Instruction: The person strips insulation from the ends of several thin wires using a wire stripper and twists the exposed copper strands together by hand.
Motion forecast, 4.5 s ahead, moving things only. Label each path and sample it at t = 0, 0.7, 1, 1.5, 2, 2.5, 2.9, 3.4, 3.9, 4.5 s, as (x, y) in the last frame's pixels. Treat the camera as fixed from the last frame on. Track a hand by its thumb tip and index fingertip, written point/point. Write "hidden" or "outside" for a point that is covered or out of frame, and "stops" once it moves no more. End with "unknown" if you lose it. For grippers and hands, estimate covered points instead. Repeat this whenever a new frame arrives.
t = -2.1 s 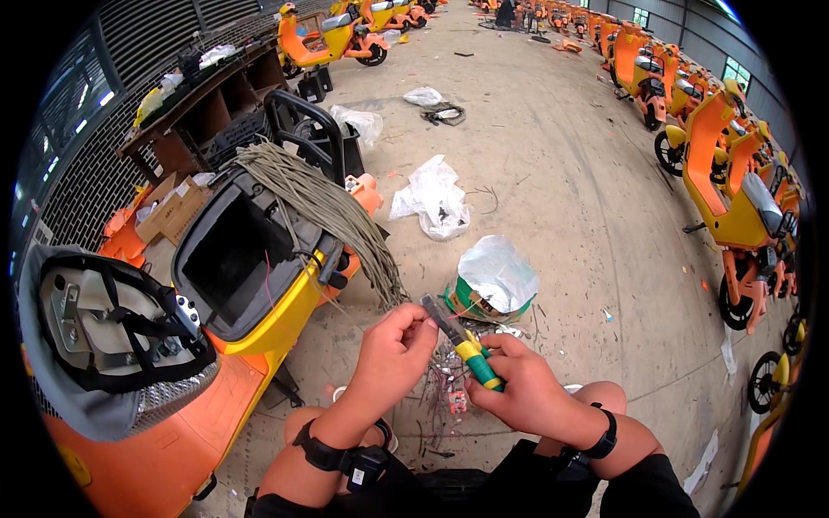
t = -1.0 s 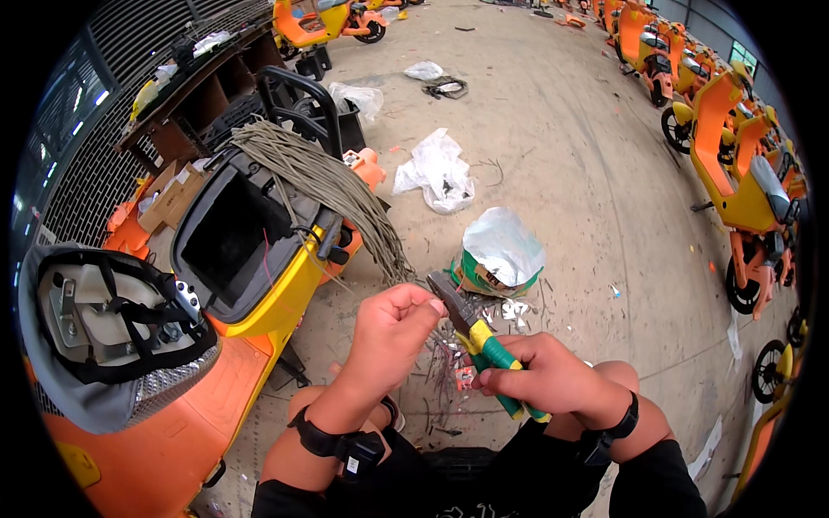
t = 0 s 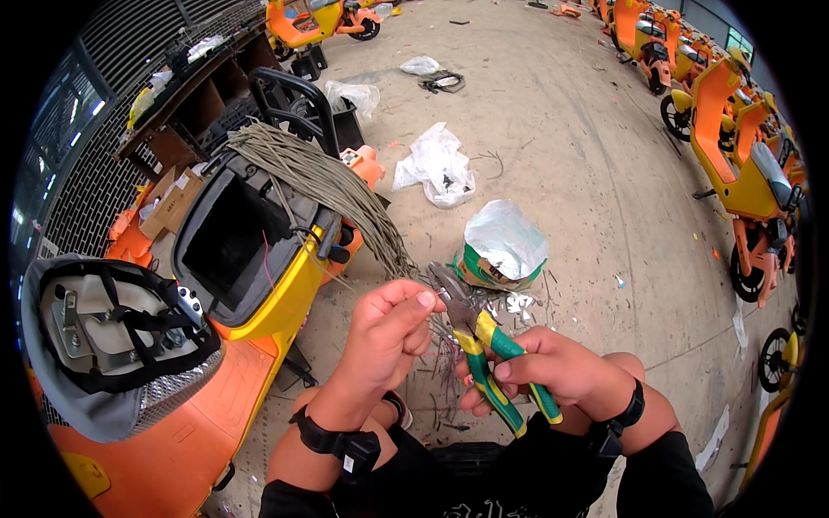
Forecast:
green and yellow handled pliers: (483, 341) (501, 303) (506, 348) (494, 370) (483, 390) (472, 406) stops
short thin wire: (439, 300) (393, 261) (440, 279) (447, 282) (454, 284) (462, 287) (467, 329) (473, 340) (474, 338) (481, 345)
left hand: (426, 294)/(436, 305) (380, 260)/(394, 264) (429, 271)/(434, 275) (429, 280)/(434, 281) (444, 269)/(446, 269) (449, 291)/(456, 292) (464, 329)/(466, 333) (467, 344)/(462, 340) (467, 345)/(462, 343) (470, 349)/(465, 347)
right hand: (493, 371)/(465, 372) (488, 309)/(492, 328) (484, 346)/(499, 346) (477, 398)/(489, 398) (465, 373)/(472, 373) (471, 356)/(477, 327) (477, 339)/(476, 323) (481, 352)/(485, 337) (482, 358)/(488, 339) (486, 359)/(494, 342)

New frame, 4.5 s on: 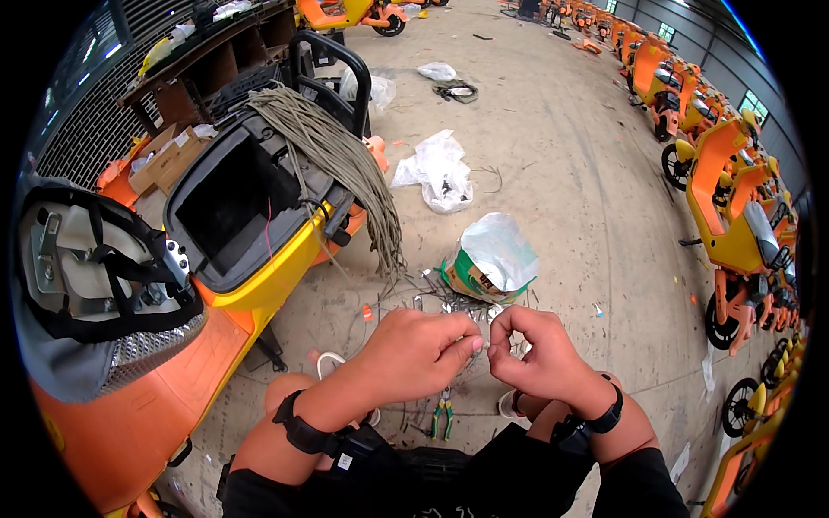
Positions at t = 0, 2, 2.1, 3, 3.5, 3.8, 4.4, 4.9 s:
short thin wire: (486, 343) (390, 254) (392, 255) (433, 270) (464, 277) (472, 285) (475, 293) (478, 300)
left hand: (476, 345)/(470, 343) (375, 258)/(374, 270) (377, 259)/(376, 271) (422, 268)/(430, 263) (440, 280)/(446, 268) (454, 290)/(457, 274) (459, 291)/(470, 289) (475, 297)/(483, 297)
right hand: (488, 357)/(498, 342) (550, 297)/(552, 294) (548, 296)/(551, 294) (505, 302)/(512, 295) (503, 291)/(504, 277) (501, 292)/(500, 280) (496, 288)/(499, 281) (486, 306)/(481, 293)

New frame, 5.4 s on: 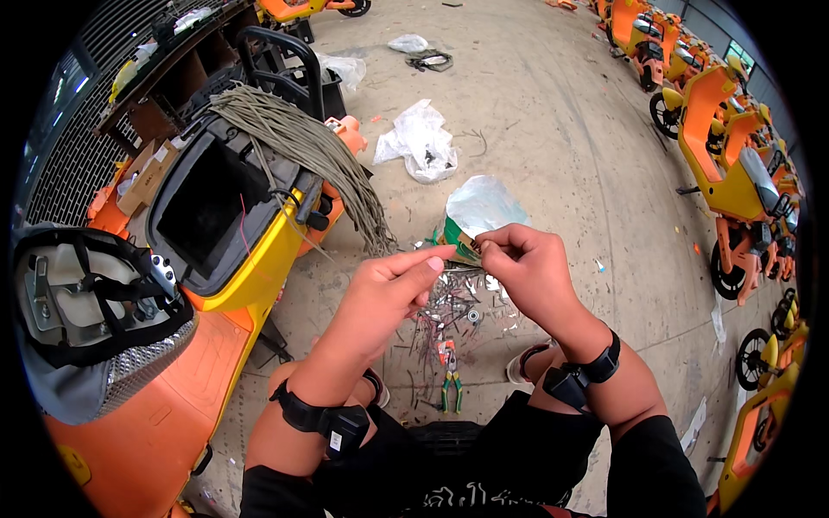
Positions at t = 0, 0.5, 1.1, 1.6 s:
short thin wire: (461, 259) (454, 266) (418, 266) hidden
left hand: (441, 266)/(451, 255) (443, 273)/(453, 269) (407, 261)/(404, 230) (381, 259)/(384, 260)
right hand: (484, 252)/(480, 247) (461, 273)/(461, 266) (480, 262)/(491, 269) (445, 383)/(457, 384)

